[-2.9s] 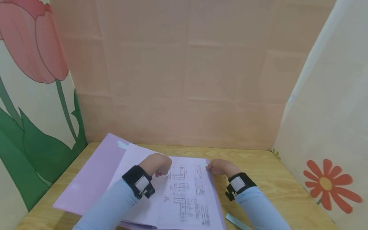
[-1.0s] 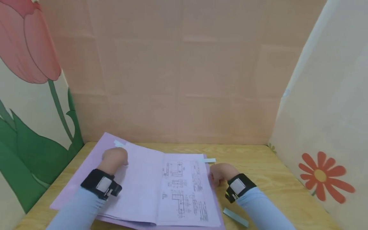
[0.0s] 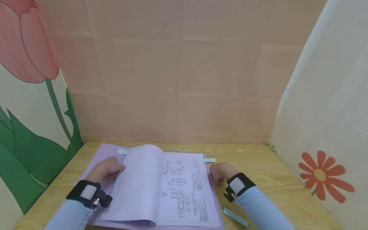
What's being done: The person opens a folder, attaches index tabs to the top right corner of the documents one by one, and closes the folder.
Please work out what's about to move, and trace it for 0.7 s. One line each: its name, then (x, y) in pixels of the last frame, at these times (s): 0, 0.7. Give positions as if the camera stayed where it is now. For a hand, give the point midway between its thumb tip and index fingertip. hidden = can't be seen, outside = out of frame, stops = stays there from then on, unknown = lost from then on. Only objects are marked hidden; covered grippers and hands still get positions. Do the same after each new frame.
stack of white document pages: (136, 184) (139, 177)
left hand: (131, 171) (139, 155)

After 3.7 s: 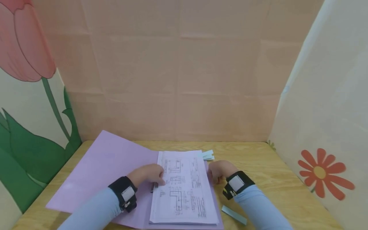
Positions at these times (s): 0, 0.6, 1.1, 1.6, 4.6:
right hand: (223, 183) (217, 178) (209, 183) (224, 181) unknown

